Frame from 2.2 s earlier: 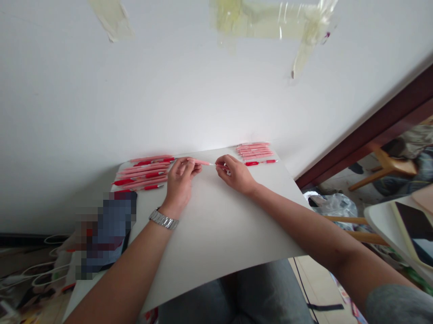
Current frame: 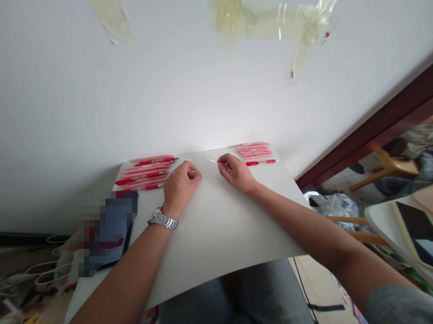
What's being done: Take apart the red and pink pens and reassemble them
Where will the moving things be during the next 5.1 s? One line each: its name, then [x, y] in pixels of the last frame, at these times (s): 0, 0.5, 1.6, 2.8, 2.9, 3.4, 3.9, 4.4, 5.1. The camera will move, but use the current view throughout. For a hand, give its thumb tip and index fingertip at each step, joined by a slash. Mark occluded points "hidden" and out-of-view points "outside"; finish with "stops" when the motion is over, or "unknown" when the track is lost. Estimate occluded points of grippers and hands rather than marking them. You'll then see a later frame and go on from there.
pink pen front grip section: [192, 173] [195, 172] [211, 176] [214, 178] [214, 178] [207, 175] stops
left hand: [199, 172]/[196, 173] [200, 172]/[195, 171] [198, 169]/[199, 168] [213, 184]/[216, 167] [213, 183]/[217, 170] [206, 182]/[211, 169] [207, 182]/[211, 168] [206, 180]/[209, 165] [204, 168]/[201, 162]

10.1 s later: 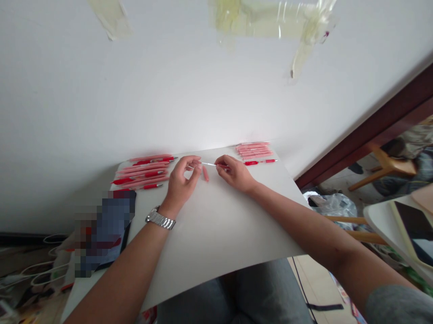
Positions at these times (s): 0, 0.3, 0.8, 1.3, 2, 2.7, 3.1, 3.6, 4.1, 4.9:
white ink refill: [208, 164] [209, 165] [208, 167] [207, 167] [204, 164] [200, 163] [193, 164] [190, 172] [193, 182] [193, 183]
left hand: [201, 166]/[201, 160] [205, 168]/[203, 163] [205, 168]/[205, 168] [205, 168]/[203, 168] [202, 164]/[198, 164] [191, 160]/[188, 162] [183, 158]/[182, 161] [190, 161]/[184, 160] [195, 168]/[192, 168] [196, 169]/[194, 169]

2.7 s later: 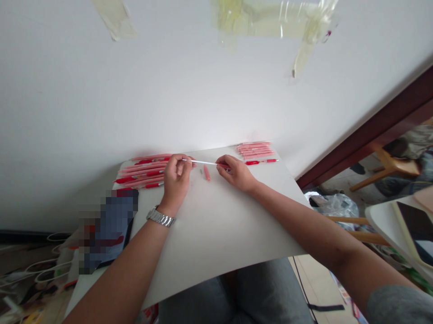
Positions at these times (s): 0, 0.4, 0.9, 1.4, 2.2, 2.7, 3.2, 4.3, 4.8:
white ink refill: [202, 162] [194, 163] [192, 171] [194, 181] stops
left hand: [193, 160]/[189, 161] [185, 158]/[183, 161] [191, 160]/[186, 159] [196, 168]/[193, 167] [197, 168]/[195, 168] [195, 166]/[194, 167] [194, 164]/[194, 165] [209, 171]/[210, 169] [203, 166]/[203, 165]

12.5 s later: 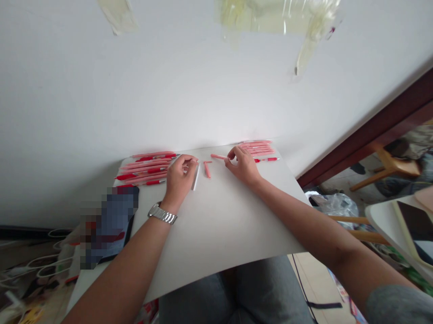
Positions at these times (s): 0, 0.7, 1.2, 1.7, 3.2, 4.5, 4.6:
pink pen main barrel: [219, 157] [218, 165] stops
right hand: [228, 160]/[230, 160] [222, 168]/[226, 169] [219, 172]/[227, 175] [225, 158]/[237, 167] [256, 193]/[259, 186] [245, 185]/[245, 184] [238, 185]/[238, 183]

